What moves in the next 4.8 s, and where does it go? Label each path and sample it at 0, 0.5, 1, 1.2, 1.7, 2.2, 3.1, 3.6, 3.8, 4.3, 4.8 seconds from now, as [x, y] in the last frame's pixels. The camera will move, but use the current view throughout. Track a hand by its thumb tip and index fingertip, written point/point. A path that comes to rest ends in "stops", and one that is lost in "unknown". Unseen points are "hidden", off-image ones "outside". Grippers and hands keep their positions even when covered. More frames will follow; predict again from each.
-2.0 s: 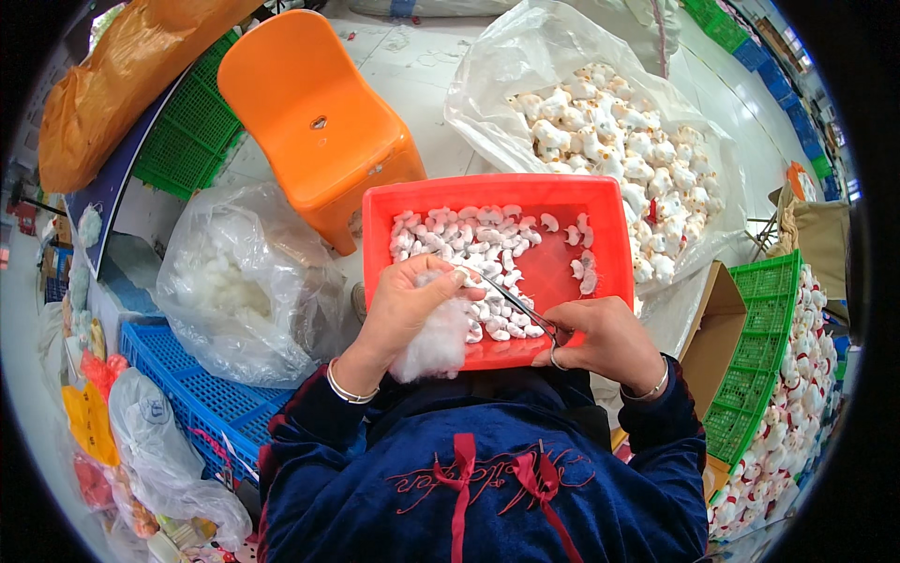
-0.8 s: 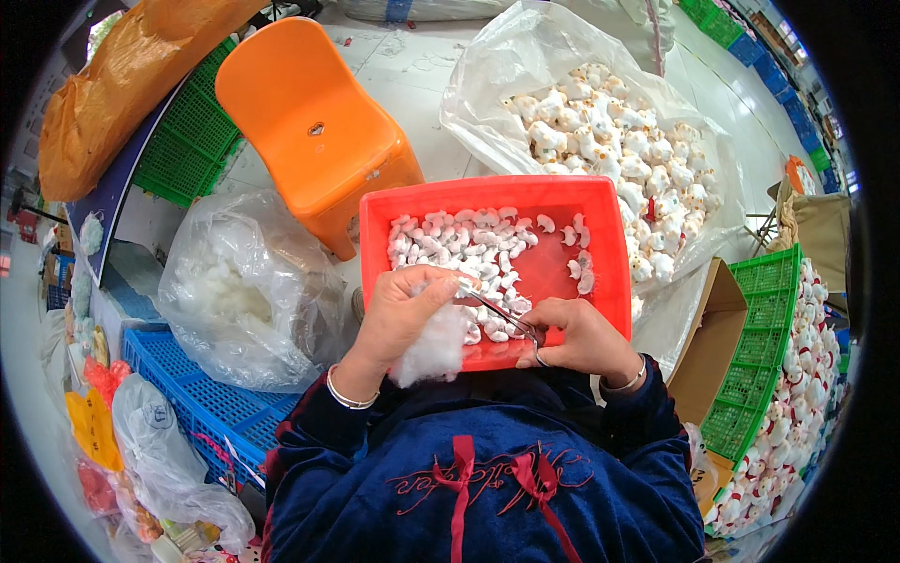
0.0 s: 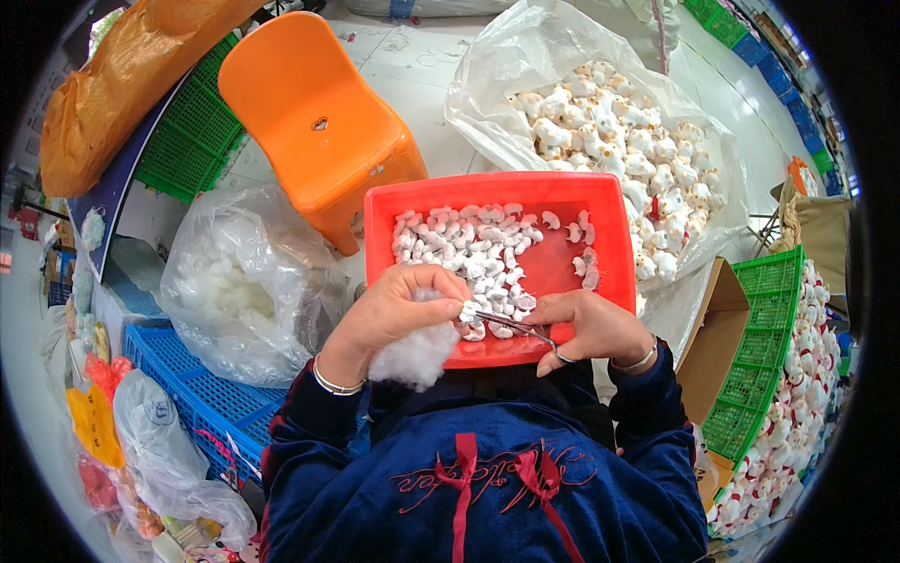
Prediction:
metal forceps: [520, 327] [531, 326] [530, 332] [532, 332] [531, 336] [552, 321] [531, 314] [489, 322] [486, 336] [495, 299] [573, 260]
large wad of white stuffing: [416, 353] [437, 357] [429, 362] [431, 358] [422, 362] [439, 352] [444, 341] [449, 304] [452, 327] [445, 339] [431, 331]
small white fabric piece: [468, 310] [487, 319] [474, 315] [483, 318] [475, 325] [484, 294] [462, 270] [417, 237] [429, 245] [450, 254] [438, 249]
left hand: [458, 310]/[459, 311] [483, 324]/[494, 306] [484, 332]/[483, 324] [484, 323]/[481, 322] [469, 328]/[465, 320] [484, 313]/[492, 295] [460, 272]/[464, 272] [412, 239]/[422, 224] [411, 255]/[428, 246] [448, 259]/[469, 245] [433, 256]/[440, 249]
right hand: [538, 376]/[521, 329] [539, 366]/[536, 336] [555, 373]/[561, 349] [555, 373]/[565, 351] [559, 374]/[571, 349] [576, 365]/[582, 338] [538, 375]/[543, 334] [501, 358]/[506, 332] [484, 358]/[491, 336] [523, 343]/[509, 280] [564, 310]/[561, 278]

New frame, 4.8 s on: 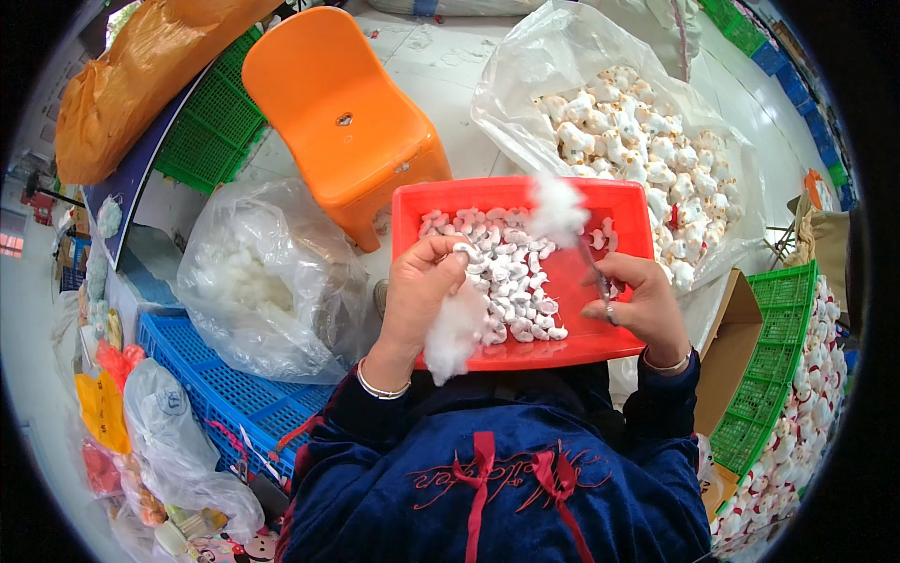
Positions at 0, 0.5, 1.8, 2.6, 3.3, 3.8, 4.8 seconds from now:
metal forceps: [596, 267] [538, 298] [546, 293] [546, 290] [544, 302] [579, 289] [543, 301]
large wad of white stuffing: [454, 332] [465, 334] [454, 336] [453, 337] [456, 350] [448, 345] [453, 351]
small white fabric piece: [464, 251] [471, 255] [470, 263] [480, 261] [494, 279] [473, 275] [491, 282]
small tuft of white stuffing: [557, 211] [498, 256] [499, 260] [517, 270] [515, 283] [514, 277] [515, 289]
left hand: [459, 258]/[465, 250] [475, 264]/[476, 255] [474, 275]/[475, 265] [476, 264]/[478, 268] [498, 283]/[498, 283] [479, 278]/[477, 277] [493, 291]/[494, 289]
right hand: [586, 316]/[584, 285] [554, 331]/[555, 304] [556, 342]/[563, 291] [571, 332]/[571, 301] [567, 337]/[562, 305] [592, 342]/[592, 284] [571, 335]/[566, 303]

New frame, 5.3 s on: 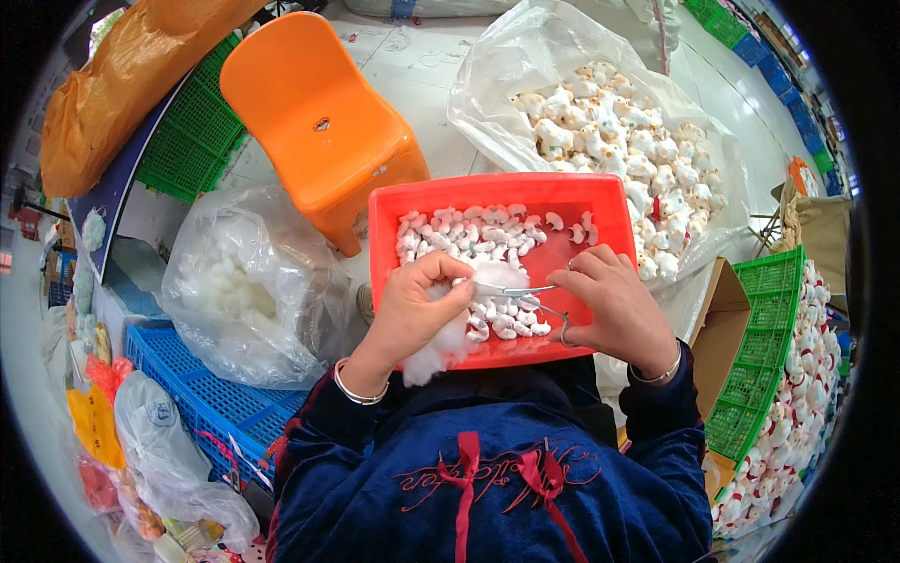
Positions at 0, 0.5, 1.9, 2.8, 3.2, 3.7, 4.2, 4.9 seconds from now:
metal forceps: [523, 296] [533, 289] [522, 290] [558, 281] [518, 281] [534, 283] [515, 289] [512, 287]
small white fabric piece: [464, 284] [454, 266] [470, 273] [438, 254] [456, 260] [442, 263] [465, 271] [460, 267]
small tuft of white stuffing: [496, 279] [481, 272] [493, 286] [465, 270] [479, 268] [470, 273] [487, 286] [477, 275]
left hand: [469, 286]/[470, 278] [453, 269]/[457, 268] [472, 274]/[474, 274] [437, 254]/[442, 258] [454, 264]/[459, 264] [449, 265]/[453, 263] [462, 272]/[466, 270] [456, 268]/[460, 266]
right hand: [565, 328]/[556, 283] [563, 329]/[561, 280] [561, 326]/[548, 287] [577, 328]/[575, 285] [558, 314]/[553, 271] [564, 321]/[560, 262] [554, 322]/[549, 292] [548, 317]/[548, 294]

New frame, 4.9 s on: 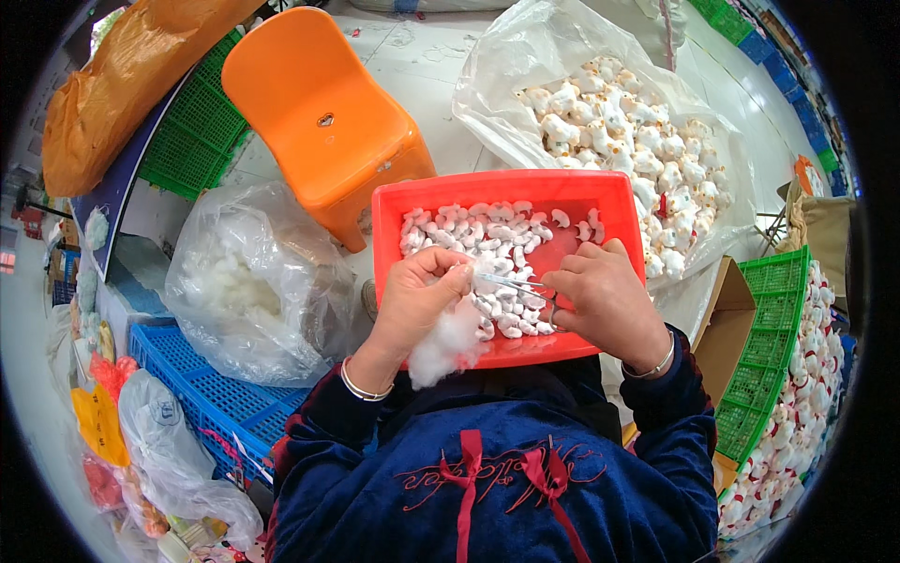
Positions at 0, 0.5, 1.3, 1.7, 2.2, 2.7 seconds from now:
metal forceps: [517, 286] [508, 285] [526, 270] [518, 278] stops
small white fabric piece: [465, 266] [446, 259] [440, 264] [448, 260] [445, 260] [432, 260]
small tuft of white stuffing: [482, 274] [460, 267] [460, 267] [464, 269] [463, 271] [451, 268]
left hand: [461, 267]/[465, 265] [449, 262]/[457, 258] [449, 272]/[455, 261] [456, 273]/[461, 263] [448, 267]/[451, 261] [442, 263]/[447, 258]
right hand: [554, 317]/[554, 293] [546, 325]/[537, 279] [561, 318]/[553, 257] [550, 309]/[548, 276] [556, 319]/[554, 289] [550, 308]/[546, 254]

